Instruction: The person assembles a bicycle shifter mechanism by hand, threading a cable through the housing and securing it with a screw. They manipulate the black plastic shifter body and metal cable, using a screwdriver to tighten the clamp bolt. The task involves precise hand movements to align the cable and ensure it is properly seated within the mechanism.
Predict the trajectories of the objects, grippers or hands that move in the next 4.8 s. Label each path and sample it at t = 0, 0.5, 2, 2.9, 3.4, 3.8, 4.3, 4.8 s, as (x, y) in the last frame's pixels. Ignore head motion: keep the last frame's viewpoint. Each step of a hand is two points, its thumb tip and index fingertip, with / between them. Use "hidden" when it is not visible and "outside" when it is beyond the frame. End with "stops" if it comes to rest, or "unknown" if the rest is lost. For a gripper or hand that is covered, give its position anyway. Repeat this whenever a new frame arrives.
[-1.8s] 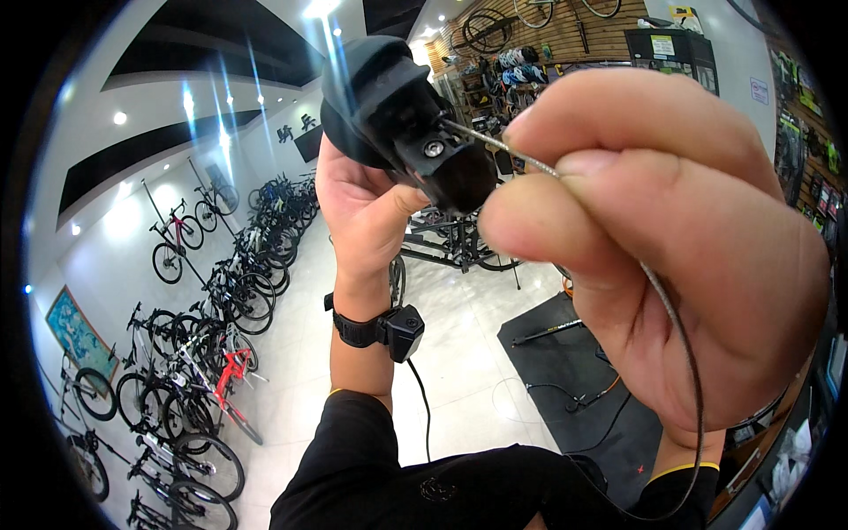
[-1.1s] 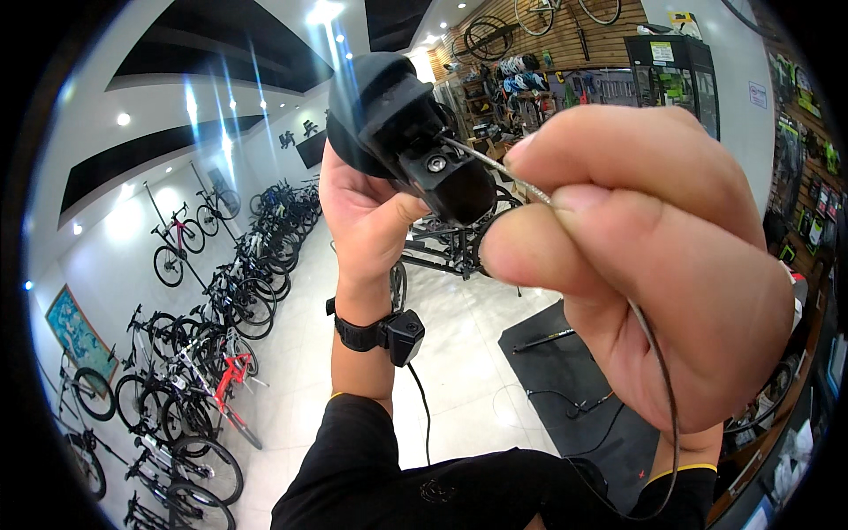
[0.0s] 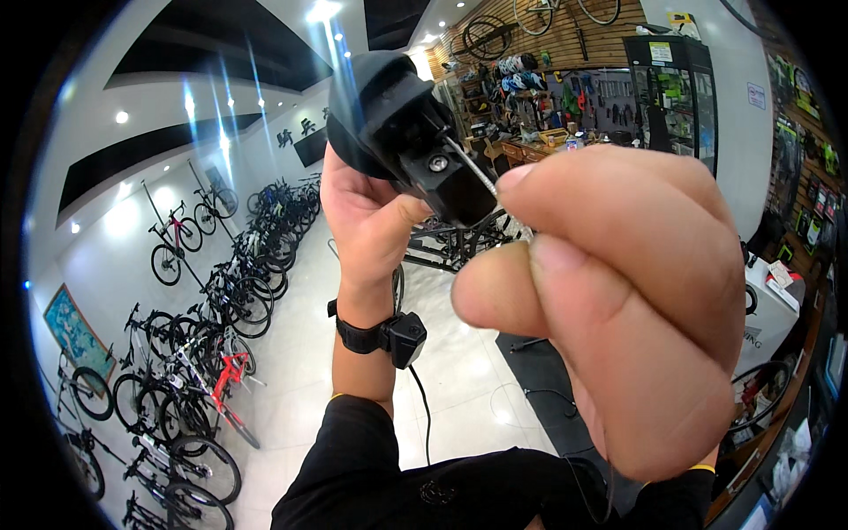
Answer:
black bicycle shifter: (401, 132) (398, 135) (399, 137) (398, 137) (375, 149) (410, 158) (514, 217) (578, 250)
thin steel shifter cable: (527, 232) (636, 351) (611, 329) (618, 286) (529, 348) (630, 283) (660, 270) (642, 437)
left hand: (445, 196)/(383, 102) (438, 198)/(379, 104) (434, 198)/(382, 106) (439, 201)/(377, 108) (450, 174)/(397, 111) (457, 198)/(386, 121) (484, 225)/(409, 191) (504, 260)/(492, 235)
right hand: (500, 265)/(540, 226) (520, 264)/(550, 203) (505, 250)/(513, 190) (496, 231)/(547, 188) (436, 247)/(466, 228) (522, 222)/(573, 203) (648, 201)/(618, 209) (650, 215)/(629, 222)

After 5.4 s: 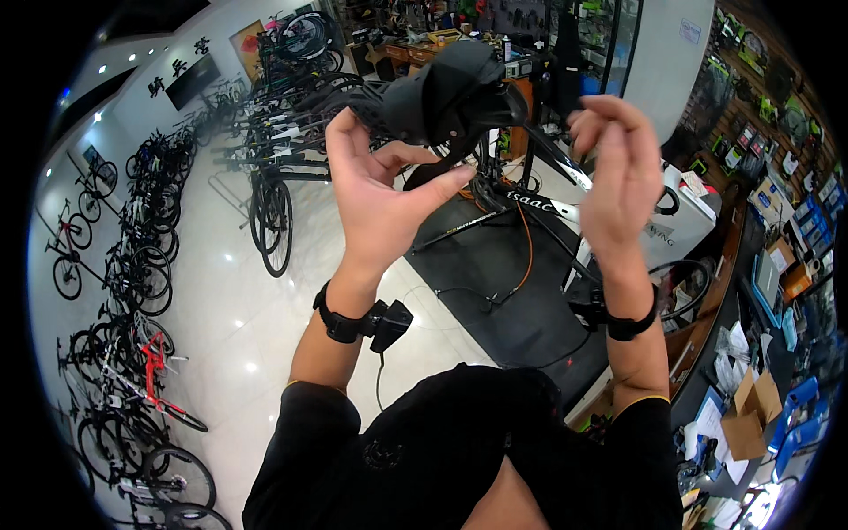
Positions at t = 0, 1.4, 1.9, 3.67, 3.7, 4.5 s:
black bicycle shifter: (448, 103) (481, 243) (476, 290) (495, 345) (502, 332) (505, 271)
thin steel shifter cable: (590, 338) (519, 315) hidden (566, 262) (569, 264) (642, 308)
left hand: (464, 172)/(380, 105) (439, 217)/(461, 194) (459, 258)/(475, 237) (465, 311)/(502, 281) (468, 311)/(501, 273) (487, 320)/(497, 249)
right hand: (611, 121)/(590, 100) (467, 260)/(479, 219) (497, 299)/(488, 279) (510, 321)/(498, 313) (507, 314)/(499, 296) (517, 235)/(511, 227)

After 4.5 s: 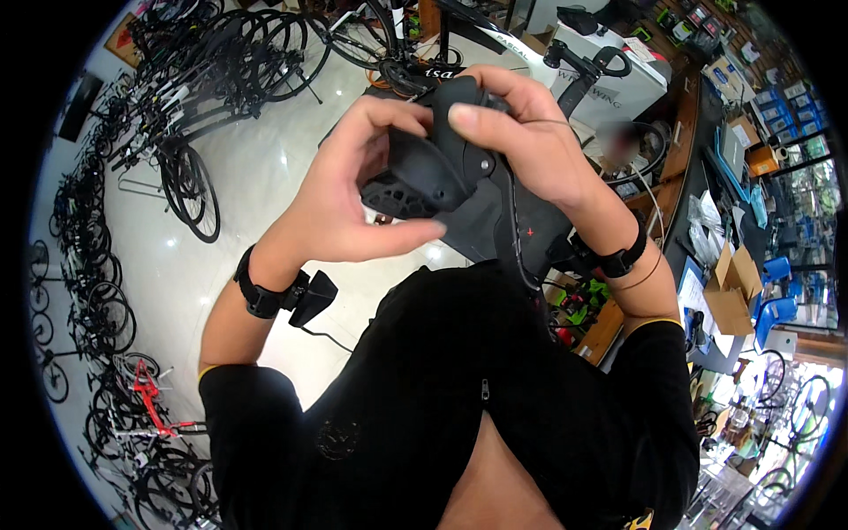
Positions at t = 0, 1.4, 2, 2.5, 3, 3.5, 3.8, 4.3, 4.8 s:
black bicycle shifter: (444, 156) (459, 206) (460, 195) (453, 186) (462, 195) (409, 222) (409, 222) (409, 222) (418, 218)
thin steel shifter cable: (649, 199) (528, 278) (508, 285) (515, 279) (506, 286) (536, 311) (488, 261) (347, 219) (347, 219)
left hand: (435, 239)/(426, 137) (477, 226)/(461, 173) (481, 226)/(466, 169) (475, 212)/(464, 160) (465, 214)/(460, 173) (323, 258)/(322, 255) (312, 308)/(311, 308) (348, 300)/(327, 278) (343, 291)/(311, 284)
right hand: (453, 112)/(441, 103) (465, 230)/(477, 195) (455, 213)/(479, 190) (453, 199)/(469, 186) (459, 202)/(481, 199) (508, 266)/(526, 262) (462, 233)/(471, 225) (427, 226)/(433, 221) (423, 232)/(424, 232)

